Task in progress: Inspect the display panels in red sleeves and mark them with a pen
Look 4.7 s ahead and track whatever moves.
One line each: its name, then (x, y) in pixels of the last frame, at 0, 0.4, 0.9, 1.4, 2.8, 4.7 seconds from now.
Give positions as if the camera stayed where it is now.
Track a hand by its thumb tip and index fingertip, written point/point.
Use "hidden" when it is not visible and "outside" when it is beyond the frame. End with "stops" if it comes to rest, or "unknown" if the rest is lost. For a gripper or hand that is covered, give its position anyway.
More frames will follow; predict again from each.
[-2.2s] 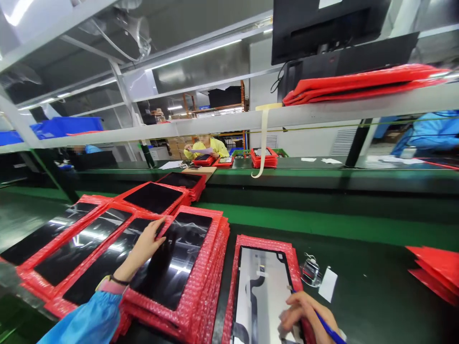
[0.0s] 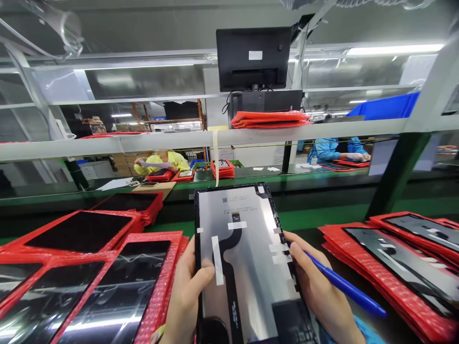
blue pen: (343, 285) (334, 273) (310, 267) (308, 278) (295, 250) (283, 294)
black display panel with silver back: (245, 269) (243, 254) (229, 253) (230, 254) (237, 238) (206, 229)
left hand: (214, 261)/(212, 232) (209, 245)/(201, 219) (199, 239)/(194, 221) (202, 239)/(195, 221) (240, 283)/(252, 274) unknown
right hand: (287, 241)/(273, 233) (286, 246)/(279, 228) (281, 282)/(263, 233) (265, 254)/(262, 236) (271, 242)/(264, 237) (247, 298)/(240, 236)

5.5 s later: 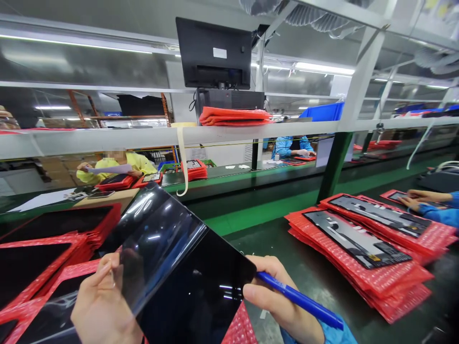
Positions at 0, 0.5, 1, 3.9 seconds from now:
blue pen: (298, 299) (292, 291) (286, 301) (278, 252)
black display panel with silver back: (176, 272) (179, 276) (190, 280) (227, 278)
right hand: (245, 292)/(237, 281) (240, 275)/(240, 304) (238, 287)/(232, 286) (250, 230)/(258, 228)

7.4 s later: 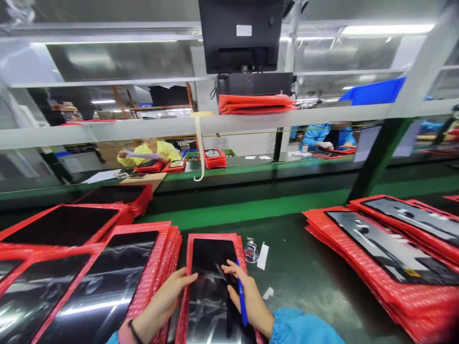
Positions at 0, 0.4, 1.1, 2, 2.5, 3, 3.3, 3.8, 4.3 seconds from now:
blue pen: (242, 294) (249, 294) (255, 292) (251, 294) (254, 284) (255, 288) (249, 297) (278, 283) (290, 278)
black display panel with silver back: (215, 291) (177, 295) (87, 286) stops
red bubble-wrap sleeve: (215, 289) (179, 292) (88, 284) stops
black display panel with silver back: hidden (209, 292) (209, 292) (209, 292) (214, 295) (200, 304) (190, 294) (190, 271) (200, 256)
left hand: (202, 275)/(200, 270) (176, 267)/(172, 248) (87, 267)/(74, 250) (183, 288)/(182, 278) (200, 286)/(192, 274) (179, 289)/(177, 277) (161, 274)/(156, 262) (156, 255)/(154, 239) (164, 243)/(156, 224)
right hand: (232, 290)/(224, 273) (233, 277)/(230, 271) (241, 272)/(231, 275) (228, 296)/(240, 305) (232, 275)/(238, 293) (234, 271)/(236, 277) (232, 281)/(229, 285) (243, 274)/(232, 253) (240, 249)/(237, 251)

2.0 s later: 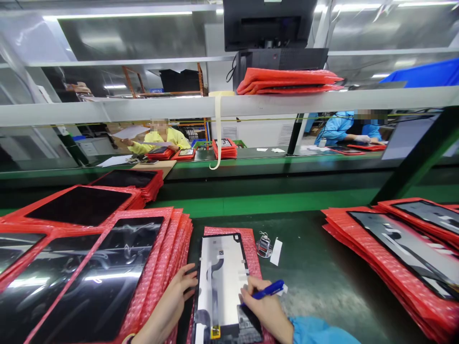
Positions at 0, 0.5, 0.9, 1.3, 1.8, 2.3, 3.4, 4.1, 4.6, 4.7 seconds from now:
blue pen: (267, 290) (272, 282) (272, 285) (265, 293) (319, 294) (339, 292) (328, 262) (337, 249) (328, 273) (341, 280)
black display panel with silver back: (225, 287) (230, 289) (215, 295) (205, 285) (215, 269) (228, 254) (228, 239) (255, 237) (253, 235) (260, 233)
left hand: (196, 277)/(194, 265) (214, 277)/(205, 264) (192, 278)/(189, 265) (176, 262)/(170, 249) (173, 245)/(170, 227) (184, 234)/(173, 212) (205, 218)/(200, 201) (223, 255)/(249, 247) (236, 272)/(249, 281) unknown
right hand: (241, 289)/(254, 299) (248, 269)/(252, 288) (250, 265)/(250, 271) (247, 275)/(243, 278) (276, 279)/(257, 251) (271, 250)/(266, 251) (286, 229)/(281, 206) (308, 230)/(284, 229) (301, 255)/(276, 212) (315, 260)/(282, 210)

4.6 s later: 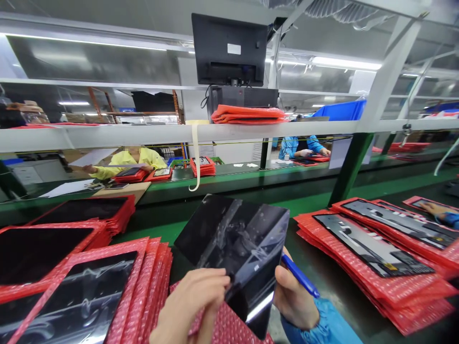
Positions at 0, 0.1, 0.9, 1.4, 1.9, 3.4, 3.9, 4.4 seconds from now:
blue pen: (299, 275) (308, 279) (276, 293) (275, 299) (274, 305) (302, 311) (309, 295) (300, 305)
black display panel with silver back: (235, 253) (241, 250) (182, 239) (178, 237) (176, 237) (187, 266) (190, 266) (205, 271)
right hand: (277, 264)/(254, 227) (287, 266)/(259, 224) (240, 292)/(233, 236) (239, 301)/(230, 242) (237, 306)/(232, 245) (260, 300)/(245, 255) (267, 276)/(253, 275) (246, 286)/(242, 282)

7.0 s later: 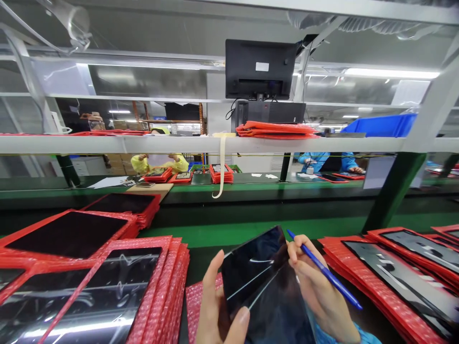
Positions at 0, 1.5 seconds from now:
black display panel with silver back: (269, 296) (256, 302)
left hand: (240, 295)/(209, 250) (210, 252)/(214, 232)
right hand: (292, 257)/(299, 251) (287, 254)/(293, 244)

